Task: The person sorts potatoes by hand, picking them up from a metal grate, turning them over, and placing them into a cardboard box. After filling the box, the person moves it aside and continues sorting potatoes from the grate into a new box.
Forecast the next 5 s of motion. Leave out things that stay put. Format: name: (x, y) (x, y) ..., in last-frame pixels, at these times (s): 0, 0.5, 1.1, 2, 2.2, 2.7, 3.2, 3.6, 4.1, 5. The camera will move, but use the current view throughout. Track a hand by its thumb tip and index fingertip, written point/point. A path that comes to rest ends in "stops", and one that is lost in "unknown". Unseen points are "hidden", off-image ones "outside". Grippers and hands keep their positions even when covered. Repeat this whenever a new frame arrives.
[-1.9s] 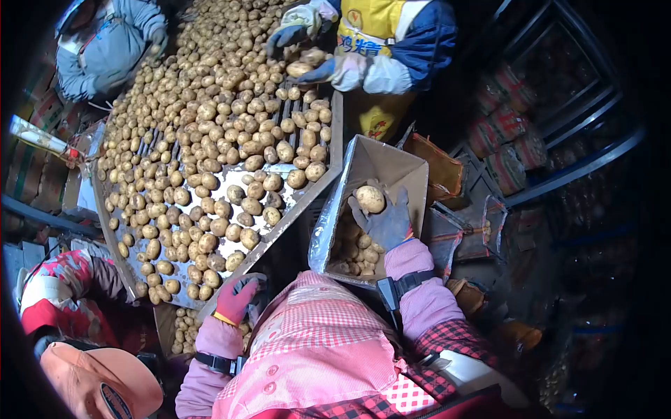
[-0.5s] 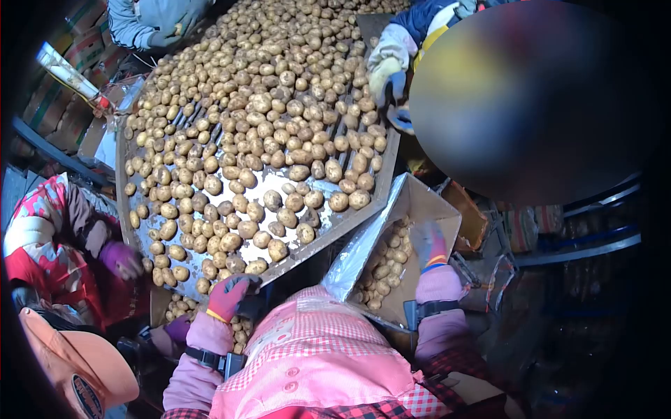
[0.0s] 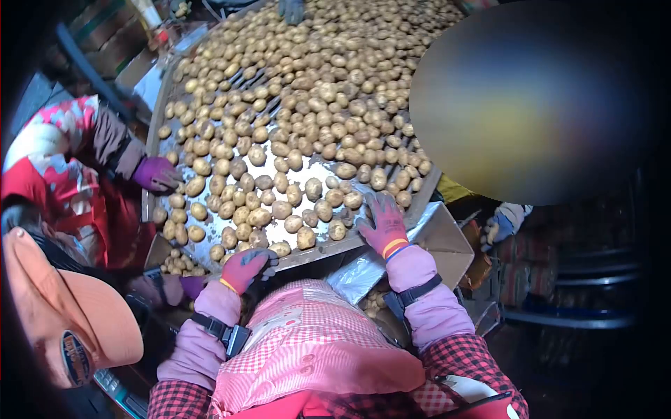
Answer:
handful of small potatoes: hidden hidden (276, 216) (279, 238) (277, 237) (283, 240) (283, 234) (283, 238) (293, 231) (262, 285)
left hand: (263, 256)/(270, 255) (264, 252)/(273, 252) (275, 214)/(285, 204) (276, 223)/(288, 216) (272, 219)/(288, 215) (271, 220)/(289, 219) (268, 215)/(290, 213) (267, 220)/(291, 217) (277, 214)/(302, 214) (253, 265)/(272, 263)
right hand: (355, 223)/(369, 195) (299, 214)/(297, 192) (325, 170)/(326, 150) (314, 183)/(313, 161) (319, 154)/(325, 142) (312, 167)/(313, 153) (338, 176)/(332, 160) (353, 168)/(346, 150) (333, 164)/(339, 147) (276, 238)/(268, 215)

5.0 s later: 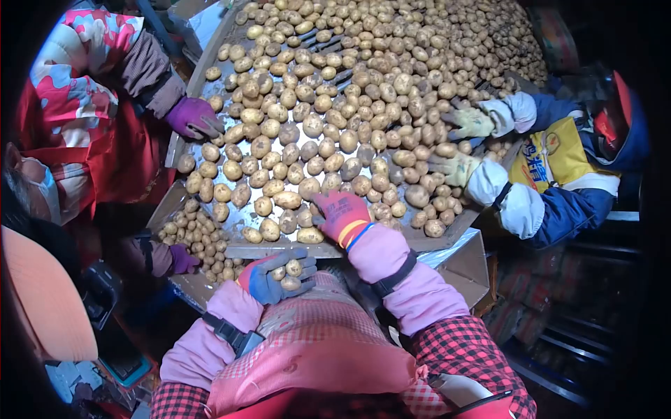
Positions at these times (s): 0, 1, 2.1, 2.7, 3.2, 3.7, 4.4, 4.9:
handful of small potatoes: (288, 274) (279, 272) (310, 297) (376, 328) (362, 325) (363, 322) (462, 376) hidden
handful of irregular potatoes: hidden (406, 176) (427, 243) (411, 396) (394, 405) hidden hidden hidden
left hand: (285, 250)/(306, 253) (267, 246)/(298, 255) (293, 262)/(331, 281) (397, 308)/(399, 317) (380, 307)/(386, 313) (377, 299)/(384, 309) (385, 310)/(405, 288) (311, 297)/(320, 283)
right hand: (317, 226)/(313, 198) (406, 156)/(397, 141) (410, 257)/(442, 227) (423, 400)/(422, 387) (400, 411)/(397, 398) (471, 391)/(470, 375) (476, 384)/(474, 367) (450, 368)/(444, 358)

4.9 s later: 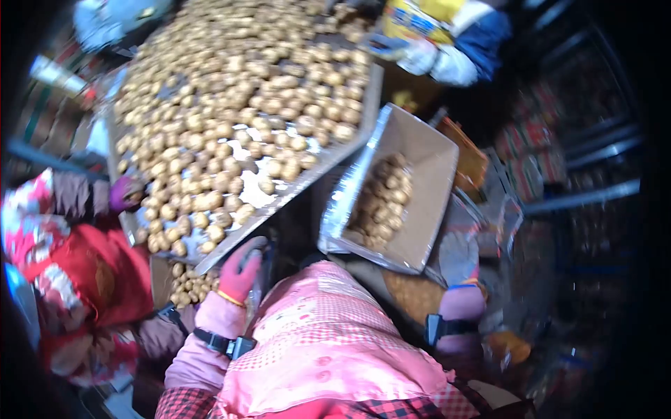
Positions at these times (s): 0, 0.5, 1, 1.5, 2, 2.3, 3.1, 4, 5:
blemished round potato: hidden (332, 131) (291, 120) (232, 159) (330, 163) hidden hidden hidden hidden
pale oval potato: hidden hidden hidden hidden hidden hidden (180, 191) (190, 179) (556, 209)
left hand: (257, 257)/(261, 241) (206, 282)/(207, 267) (191, 282)/(192, 271) (195, 293)/(193, 282) (210, 314)/(207, 304) (216, 308)/(214, 297) (218, 326)/(219, 320) (216, 316)/(215, 309) (231, 237)/(228, 231)
right hand: (472, 242)/(458, 236) (336, 162)/(336, 152) (296, 132)/(293, 108) (238, 131)/(226, 146) (323, 158)/(314, 147) (354, 161)/(356, 148) (177, 260)/(167, 242) (210, 189)/(201, 168) (538, 209)/(565, 197)

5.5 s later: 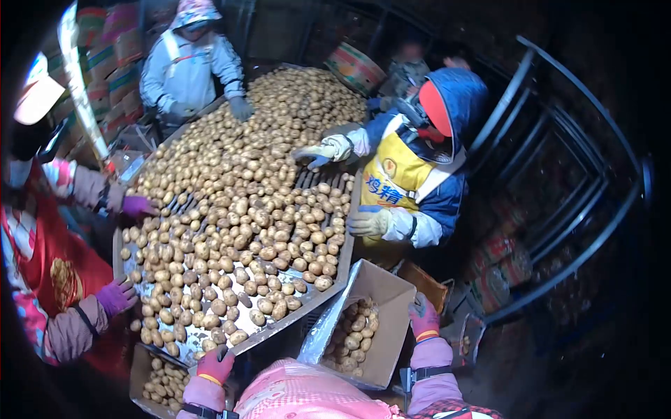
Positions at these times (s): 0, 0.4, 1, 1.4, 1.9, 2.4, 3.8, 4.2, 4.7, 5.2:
left hand: (231, 356)/(228, 353) (221, 390)/(220, 382) outside outside (211, 418)/(212, 415) (200, 395)/(201, 390) (208, 396)/(211, 393) (210, 402)/(213, 400) stops
right hand: (410, 311)/(420, 297) (322, 290)/(323, 274) (192, 312)/(181, 294) (192, 304)/(183, 288) (186, 366)/(186, 366) (234, 302)/(225, 287) (294, 301)/(296, 277) (293, 293)/(296, 272) (307, 250)/(313, 232) (280, 286)/(289, 271)

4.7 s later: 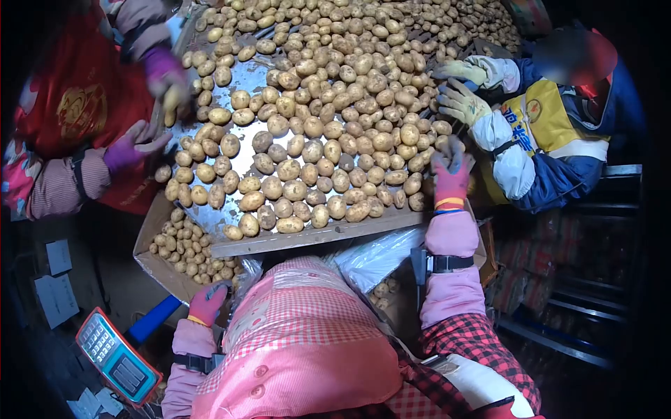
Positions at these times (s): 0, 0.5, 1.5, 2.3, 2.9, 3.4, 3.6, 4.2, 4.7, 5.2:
left hand: (223, 290)/(226, 283) (227, 288)/(230, 280) (218, 311)/(223, 305) (249, 284)/(257, 270) (271, 243)/(278, 242) (257, 234)/(261, 234) (253, 233)/(258, 236) (257, 233)/(258, 232) (260, 231)/(260, 230) (261, 228)/(261, 228)
right hand: (431, 158)/(445, 140) (372, 180)/(390, 166) (309, 279)/(305, 273) (348, 238)/(346, 224) (342, 142)/(358, 115) (355, 199)/(354, 181) (399, 147)/(405, 132) (290, 137)/(286, 114) (390, 102)/(381, 81) (376, 110)/(361, 99)

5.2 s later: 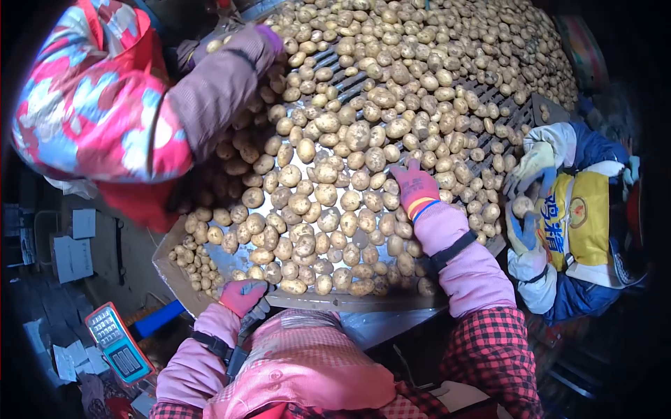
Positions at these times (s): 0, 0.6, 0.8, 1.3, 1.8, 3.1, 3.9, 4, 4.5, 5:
right hand: (406, 186)/(394, 169) (402, 188)/(407, 161) (400, 196)/(405, 172) (257, 254)/(247, 223) (353, 158)/(358, 125) (352, 175)/(346, 176) (320, 209)/(321, 175) (301, 210)/(293, 177) (308, 199)/(301, 186) (308, 188)/(316, 169)

